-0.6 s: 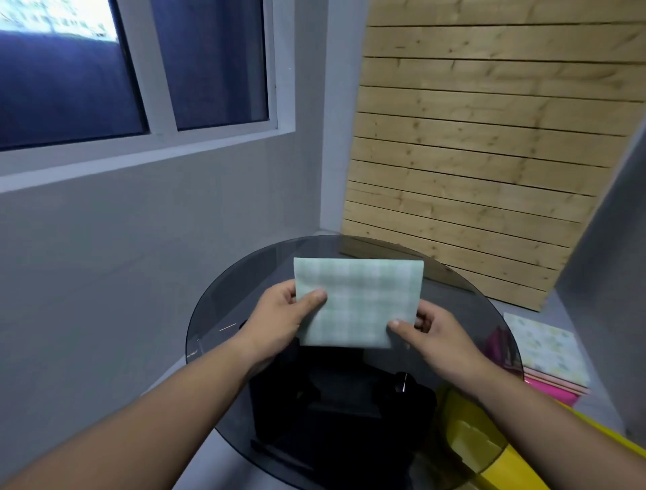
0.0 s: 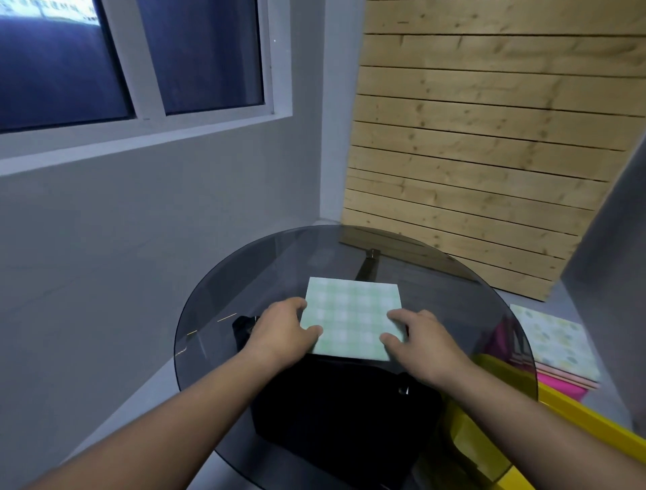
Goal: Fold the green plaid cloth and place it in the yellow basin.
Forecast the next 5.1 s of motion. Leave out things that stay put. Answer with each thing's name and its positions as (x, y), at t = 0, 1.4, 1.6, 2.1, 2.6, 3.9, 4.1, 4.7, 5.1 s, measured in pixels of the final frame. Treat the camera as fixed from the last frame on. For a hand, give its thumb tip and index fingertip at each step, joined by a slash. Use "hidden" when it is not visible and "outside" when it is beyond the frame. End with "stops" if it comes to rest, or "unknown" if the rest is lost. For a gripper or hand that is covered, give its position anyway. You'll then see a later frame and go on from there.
green plaid cloth: (352, 317) (353, 319) (355, 319) (354, 322) (353, 320) (516, 353) (597, 346) (594, 320) (553, 334)
left hand: (319, 325)/(306, 325) (341, 326)/(333, 302) (344, 301)/(344, 274) (349, 313)/(340, 282) (325, 300)/(311, 278) (462, 331)/(445, 316) (541, 323)/(522, 305) (560, 307)/(542, 301) (531, 319)/(507, 313)
right hand: (382, 331)/(387, 311) (385, 323)/(382, 314) (368, 294)/(367, 270) (362, 306)/(373, 279) (396, 291)/(403, 278) (576, 356)/(589, 343) outside (630, 325)/(636, 329) (586, 338)/(589, 340)

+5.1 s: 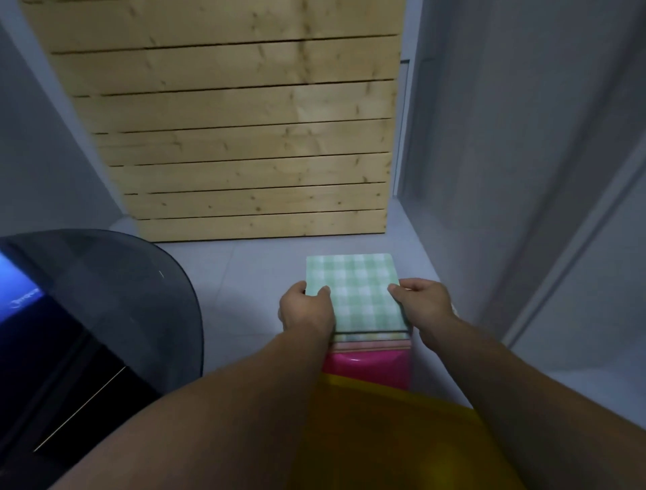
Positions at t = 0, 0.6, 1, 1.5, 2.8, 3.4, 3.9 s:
green plaid cloth: (355, 293) (356, 297) (359, 296) (359, 296) outside outside outside
left hand: (324, 286)/(303, 283) (327, 291)/(310, 307) (334, 292)/(321, 309) (327, 296)/(308, 302) outside/(299, 484) outside outside
right hand: (388, 285)/(396, 284) (391, 289)/(398, 310) (393, 289)/(408, 307) (395, 290)/(396, 306) outside outside outside

